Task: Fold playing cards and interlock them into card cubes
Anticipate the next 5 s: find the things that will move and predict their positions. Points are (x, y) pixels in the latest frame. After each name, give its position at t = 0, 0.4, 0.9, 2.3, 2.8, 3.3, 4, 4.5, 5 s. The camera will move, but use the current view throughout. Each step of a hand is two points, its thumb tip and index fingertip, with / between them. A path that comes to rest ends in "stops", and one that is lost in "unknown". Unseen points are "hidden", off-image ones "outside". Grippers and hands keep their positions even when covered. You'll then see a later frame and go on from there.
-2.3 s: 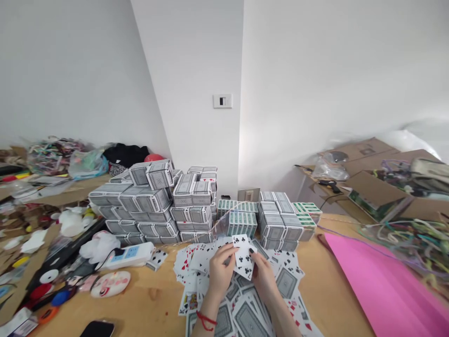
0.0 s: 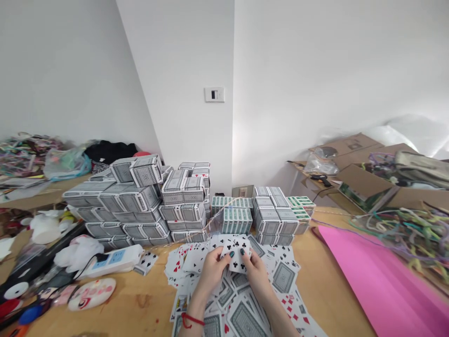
clubs playing card with grey back: (239, 261) (238, 259) (240, 260) (239, 262) (239, 266) (246, 268) (242, 267) (244, 268) (237, 263)
clubs playing card with grey back: (229, 249) (231, 249) (234, 251) (247, 252) (246, 251) (246, 257) (245, 253) hidden hidden
left hand: (233, 255)/(232, 258) (232, 253)/(233, 251) (230, 253)/(236, 253) (235, 253)/(235, 250) (237, 256)/(236, 260) (243, 262)/(241, 269) (235, 252)/(237, 251) (237, 257)/(235, 266) (229, 252)/(227, 259)
right hand: (242, 254)/(239, 253) (242, 254)/(239, 249) (245, 253)/(240, 248) (244, 254)/(242, 252) (240, 256)/(241, 251) (244, 256)/(250, 245) (246, 251)/(244, 251) (245, 251)/(245, 251) (244, 253)/(243, 260)

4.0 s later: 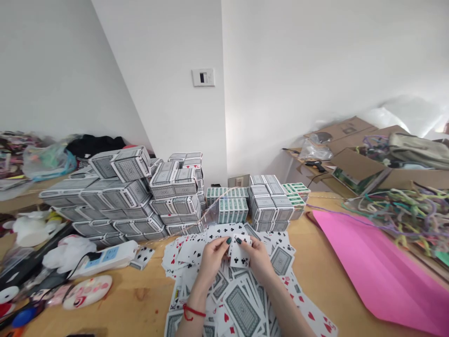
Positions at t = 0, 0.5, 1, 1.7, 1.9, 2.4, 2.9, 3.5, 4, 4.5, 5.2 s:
clubs playing card with grey back: (239, 256) (240, 256) (234, 251) (234, 251) (234, 253) (234, 250) (233, 249) (232, 252) (229, 249) (228, 256) (230, 251)
left hand: (230, 241)/(233, 241) (233, 246)/(232, 254) (225, 242)/(223, 249) (226, 244)/(221, 252) (227, 245)/(222, 255) (227, 247)/(222, 258) (225, 245)/(221, 256) (225, 246)/(219, 257) (233, 249)/(229, 243) stops
right hand: (241, 240)/(240, 240) (241, 240)/(241, 239) (240, 242)/(239, 248) (242, 241)/(240, 246) (241, 242)/(239, 247) (240, 240)/(235, 243) (243, 239)/(237, 241) (237, 248)/(238, 250) (231, 249)/(237, 256) (231, 253)/(235, 259) (235, 246)/(240, 251)

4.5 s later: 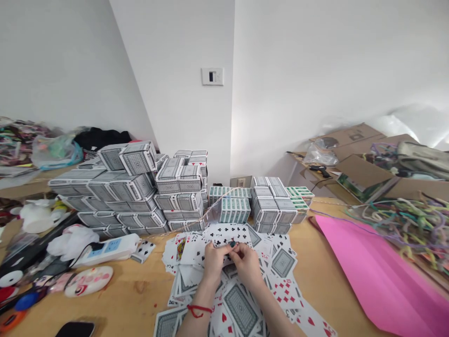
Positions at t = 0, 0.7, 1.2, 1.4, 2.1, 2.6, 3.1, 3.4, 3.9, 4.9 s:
clubs playing card with grey back: (229, 255) (231, 250) (234, 255) (234, 254) (236, 255) (237, 255) (236, 257) (237, 256) (235, 262) (230, 255)
right hand: (232, 252)/(235, 259) (236, 245)/(241, 251) (242, 241)/(237, 240) (241, 241)/(237, 239) (241, 242)/(237, 238) (241, 242)/(237, 238) (240, 242)/(239, 244) (241, 244)/(239, 243) (242, 241)/(237, 247) (236, 244)/(233, 247)

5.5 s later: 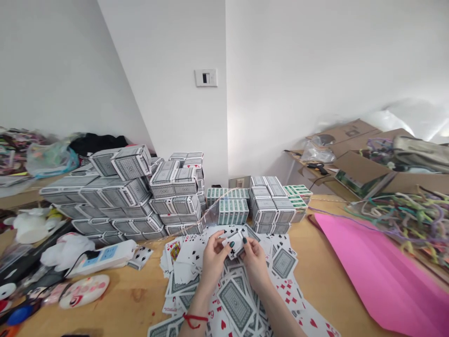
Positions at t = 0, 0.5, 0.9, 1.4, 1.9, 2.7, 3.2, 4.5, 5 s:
clubs playing card with grey back: (235, 244) (227, 251) (230, 254) (233, 252) (230, 257) (227, 252) (225, 257) (237, 248) (241, 240)
left hand: (230, 243)/(224, 234) (219, 241)/(223, 234) (221, 239)/(225, 244) (227, 246)/(230, 238) (222, 248)/(227, 247) (229, 244)/(226, 249) (225, 244)/(222, 254) (227, 242)/(229, 237) (225, 244)/(223, 242)
right hand: (246, 238)/(243, 243) (238, 243)/(236, 241) (237, 245)/(237, 246) (240, 245)/(240, 242) (238, 249)/(238, 247) (233, 246)/(232, 248) (230, 250)/(232, 255) (240, 237)/(226, 245) (245, 237)/(239, 243)

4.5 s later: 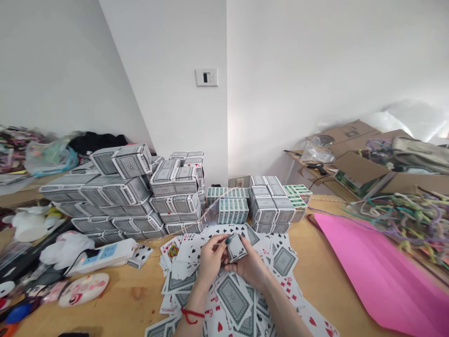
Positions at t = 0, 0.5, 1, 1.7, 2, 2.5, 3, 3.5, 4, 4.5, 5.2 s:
clubs playing card with grey back: (236, 247) (241, 239) (239, 244) (238, 245) (237, 244) (239, 244) (240, 235) (241, 248) (240, 239) (239, 242) (238, 242)
clubs playing card with grey back: hidden (228, 234) (230, 245) (229, 244) (228, 244) (230, 246) (229, 250) (232, 243) (234, 244) hidden hidden
left hand: (227, 241)/(229, 237) (225, 243)/(223, 241) (233, 255)/(234, 256) (227, 257)/(233, 258) (227, 255)/(232, 257) (229, 256)/(234, 259) (234, 259)/(234, 260) (232, 249)/(232, 251) (236, 251)/(229, 251) (241, 259)/(235, 257) (236, 257)/(238, 258)
right hand: (240, 237)/(226, 244) (245, 236)/(239, 242) (242, 237)/(241, 234) (239, 240)/(240, 231) (236, 242)/(239, 232) (236, 243)/(237, 238) (239, 241)/(244, 229) (232, 258)/(241, 230) (246, 243)/(246, 225) (244, 246)/(243, 226) (243, 241)/(239, 231)

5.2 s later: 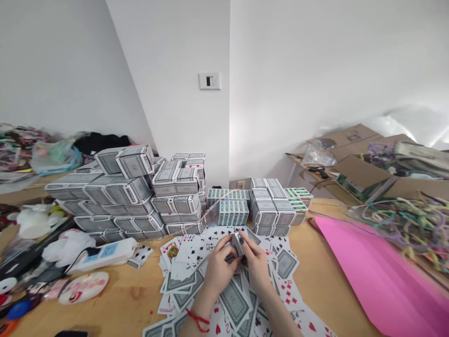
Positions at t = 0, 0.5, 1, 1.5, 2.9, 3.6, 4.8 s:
clubs playing card with grey back: (238, 244) (240, 245) (240, 244) (233, 244) (230, 253) (235, 259) (240, 251)
left hand: (236, 259)/(237, 260) (233, 258)/(237, 261) (231, 256)/(236, 260) (225, 254)/(230, 233) (225, 246)/(225, 248) (232, 247)/(228, 260) (210, 249)/(212, 253)
right hand: (242, 243)/(239, 233) (244, 241)/(238, 239) (246, 241)/(241, 250) (240, 245)/(236, 245) (237, 249)/(235, 250) (236, 245)/(237, 255) (247, 242)/(244, 247)

